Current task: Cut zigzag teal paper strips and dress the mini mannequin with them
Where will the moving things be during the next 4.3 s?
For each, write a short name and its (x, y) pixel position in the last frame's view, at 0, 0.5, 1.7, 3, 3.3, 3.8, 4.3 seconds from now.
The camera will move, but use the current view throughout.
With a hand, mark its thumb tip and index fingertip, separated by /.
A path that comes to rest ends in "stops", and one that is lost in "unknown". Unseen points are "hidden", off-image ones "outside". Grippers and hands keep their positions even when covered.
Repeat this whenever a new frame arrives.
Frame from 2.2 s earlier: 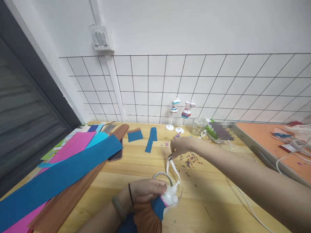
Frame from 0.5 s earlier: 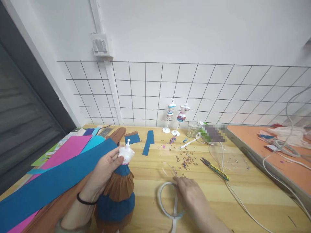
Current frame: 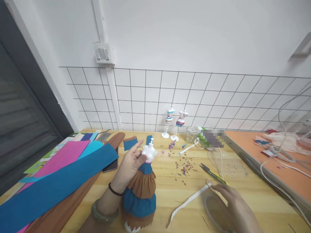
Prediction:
mini mannequin with teal and brown paper skirt: (143, 183) (150, 191) (150, 181) (160, 156) (159, 156) (163, 155) (163, 155)
roll of white double-sided tape: (219, 210) (208, 208) stops
left hand: (147, 154)/(143, 140) (149, 154)/(154, 144) (160, 166)/(143, 140) (134, 146)/(137, 162) (137, 148)/(139, 163) (146, 160)/(145, 149) (159, 162)/(148, 153)
right hand: (214, 194)/(209, 191) (161, 163)/(163, 153) (157, 146)/(156, 150) (168, 132)/(165, 134) (168, 133)/(165, 133) (183, 148)/(181, 146) (170, 163)/(173, 157)

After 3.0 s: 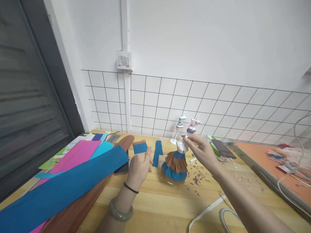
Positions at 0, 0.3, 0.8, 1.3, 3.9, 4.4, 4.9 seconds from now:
narrow teal paper strip with zigzag edge: (157, 153) (157, 153) (157, 153) (157, 153) (159, 151) (146, 151) (159, 185)
left hand: (151, 150)/(153, 167) (153, 152)/(154, 168) (159, 165)/(158, 154) (174, 169)/(159, 158) (157, 165)/(155, 160) (128, 151)/(129, 150) (158, 177)/(162, 153)
right hand: (186, 139)/(182, 140) (185, 139)/(182, 139) (198, 156)/(196, 153) (185, 171)/(186, 164) unknown

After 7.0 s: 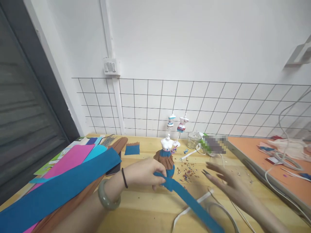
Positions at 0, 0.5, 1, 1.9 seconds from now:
narrow teal paper strip with zigzag edge: (187, 197) (180, 176) (177, 161) (175, 149)
left hand: (165, 181)/(165, 185) (167, 168)/(168, 169) (161, 156)/(161, 154) (162, 147)/(157, 148)
right hand: (208, 176)/(205, 166) (185, 177)/(178, 174) (187, 162)/(188, 166) (192, 150)/(190, 150)

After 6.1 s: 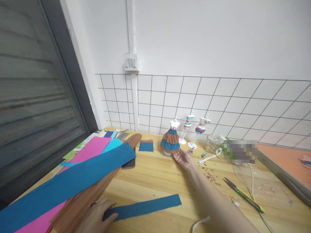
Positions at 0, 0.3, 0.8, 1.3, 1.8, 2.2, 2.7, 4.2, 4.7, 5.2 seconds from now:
narrow teal paper strip with zigzag edge: (143, 208) (145, 208) (141, 207) (138, 217) (181, 200) (186, 191) (172, 173) (145, 161) (169, 177) (181, 189)
yellow and black thread snips: (243, 195) (243, 195) (243, 195) (243, 195) (243, 195) (243, 195) (243, 195) (252, 182) (192, 194) (202, 197)
left hand: (115, 214)/(117, 207) (115, 216)/(114, 216) (125, 216)/(129, 203) (126, 225)/(121, 229) (189, 201)/(190, 185) (187, 198)/(191, 187) (171, 183)/(170, 182) (143, 158)/(141, 148) (175, 184)/(174, 177) (186, 199)/(185, 186)

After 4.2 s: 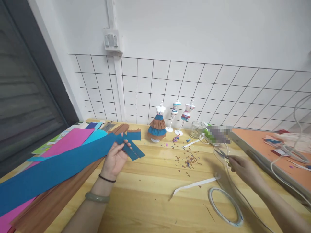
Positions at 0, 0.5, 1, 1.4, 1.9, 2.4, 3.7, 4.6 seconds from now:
narrow teal paper strip with zigzag edge: (129, 148) (154, 161) (166, 171) (167, 179) (161, 172) stops
yellow and black thread snips: (227, 159) (176, 173) (185, 176) (182, 177) (174, 181) (175, 188) stops
left hand: (127, 144)/(126, 135) (160, 166)/(160, 161) (169, 179)/(170, 168) (171, 187)/(173, 186) (166, 174)/(166, 168) (167, 176)/(165, 172) (167, 177)/(165, 173) (168, 178)/(167, 175)
right hand: (225, 157)/(222, 161) (175, 167)/(171, 178) (174, 171)/(171, 180) (169, 174)/(174, 185) (173, 174)/(173, 189) (172, 177)/(173, 195) stops

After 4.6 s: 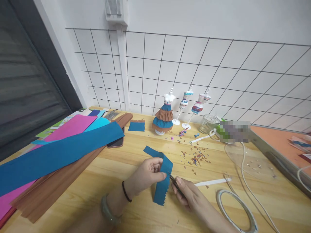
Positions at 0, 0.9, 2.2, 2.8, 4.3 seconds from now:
left hand: (172, 176)/(171, 172) (171, 175)/(169, 172) (172, 176)/(171, 171) (171, 175)/(170, 171) (169, 170)/(169, 172)

